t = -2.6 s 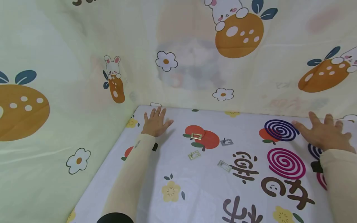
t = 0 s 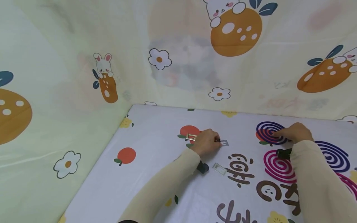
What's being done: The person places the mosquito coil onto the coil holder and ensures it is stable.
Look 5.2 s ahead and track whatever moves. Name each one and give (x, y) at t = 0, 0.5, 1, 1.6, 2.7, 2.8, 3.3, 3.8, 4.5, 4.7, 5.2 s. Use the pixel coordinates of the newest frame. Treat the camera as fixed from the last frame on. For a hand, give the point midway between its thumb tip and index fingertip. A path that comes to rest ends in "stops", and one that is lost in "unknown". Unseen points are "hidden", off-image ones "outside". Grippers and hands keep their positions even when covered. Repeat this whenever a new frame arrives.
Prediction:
dark purple mosquito coil: (272, 133) (271, 133) (266, 135) (255, 140) (240, 170) (241, 172) (244, 174) stops
silver metal coil holder: (223, 142) (219, 145) (215, 149) (212, 155) (214, 174) (216, 176) (224, 184) (229, 185) (233, 187) (234, 186) hidden
left hand: (225, 142) (222, 145) (218, 149) (214, 155) (214, 173) (216, 174) (225, 180) (230, 183) (231, 192) (232, 194) unknown
right hand: (286, 135) (284, 136) (280, 132) (265, 135) (252, 161) (253, 162) (256, 165) (258, 165) (257, 165) stops

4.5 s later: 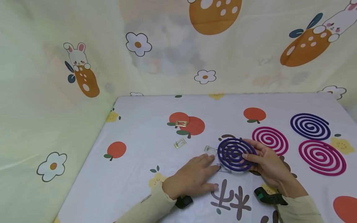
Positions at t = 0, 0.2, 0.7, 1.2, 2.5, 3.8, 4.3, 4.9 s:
dark purple mosquito coil: (236, 154) (236, 155) (234, 156) (234, 158) stops
right hand: (246, 145) (246, 145) (244, 147) (243, 148) (240, 150) stops

